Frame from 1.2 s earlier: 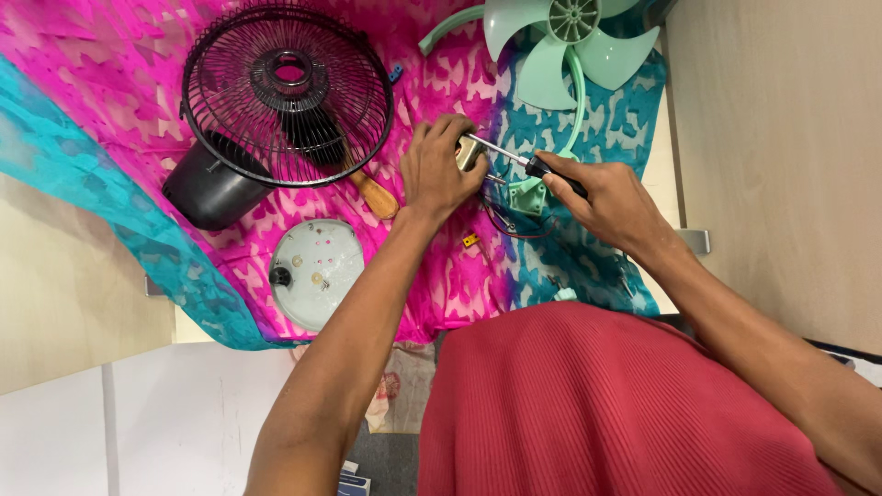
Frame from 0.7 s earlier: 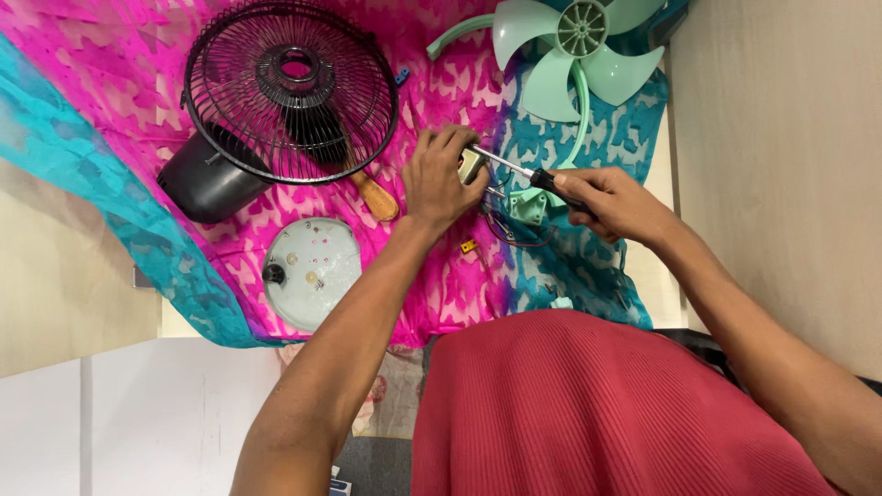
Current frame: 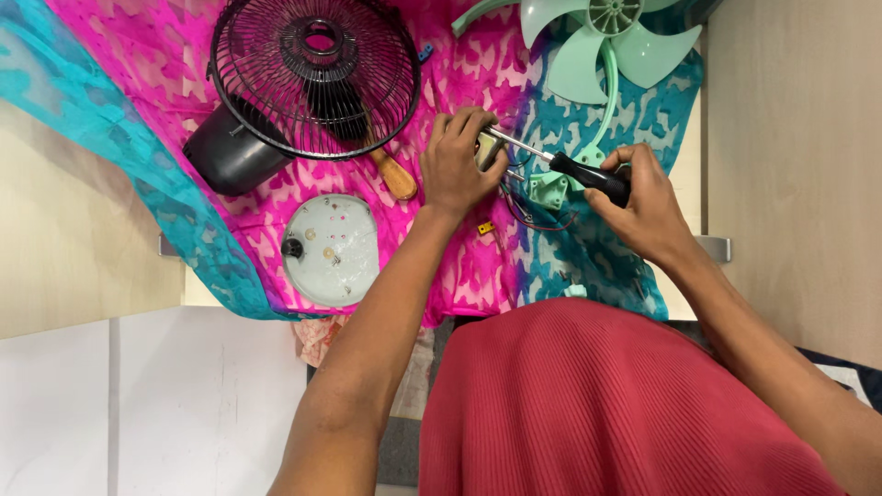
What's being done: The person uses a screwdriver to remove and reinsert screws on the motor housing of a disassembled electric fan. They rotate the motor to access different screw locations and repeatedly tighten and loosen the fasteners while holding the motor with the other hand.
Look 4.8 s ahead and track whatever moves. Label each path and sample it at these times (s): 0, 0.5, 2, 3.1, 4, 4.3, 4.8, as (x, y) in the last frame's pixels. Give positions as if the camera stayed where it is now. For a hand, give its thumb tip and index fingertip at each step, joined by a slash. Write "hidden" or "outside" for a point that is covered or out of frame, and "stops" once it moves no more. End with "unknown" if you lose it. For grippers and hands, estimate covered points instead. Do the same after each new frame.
black-handled screwdriver: (560, 163) (576, 169) (611, 148) (610, 164) stops
metal fan motor: (485, 149) (492, 147) (474, 144) (493, 140) (490, 137) (498, 131) (490, 134)
left hand: (497, 150)/(491, 122) (503, 151)/(499, 119) (486, 175)/(436, 132) (506, 174)/(461, 98) (493, 173)/(462, 100) (500, 165)/(473, 92) (492, 160)/(477, 93)
right hand: (587, 192)/(607, 163) (580, 186)/(574, 154) (606, 150)/(615, 132) (525, 233)/(526, 228) (526, 236)/(526, 223) (537, 226)/(529, 216) (499, 132)/(492, 121)

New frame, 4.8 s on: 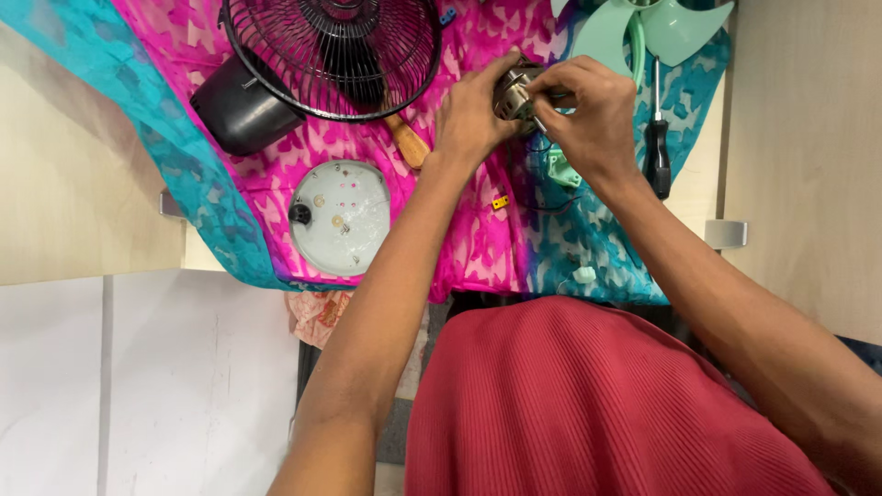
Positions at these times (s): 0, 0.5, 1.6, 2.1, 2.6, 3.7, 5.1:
small metal screw: (524, 87) (515, 79) hidden (638, 70) hidden hidden hidden
left hand: (519, 125)/(511, 51) (516, 123)/(509, 49) (524, 126)/(512, 48) (523, 131)/(507, 48) (525, 126)/(507, 49) (499, 86)/(497, 60) (509, 83)/(498, 64)
right hand: (535, 91)/(530, 79) (530, 83)/(523, 75) (531, 73)/(535, 59) (619, 64)/(615, 55) (577, 60)/(584, 62) (518, 90)/(537, 82) (598, 85)/(596, 88)

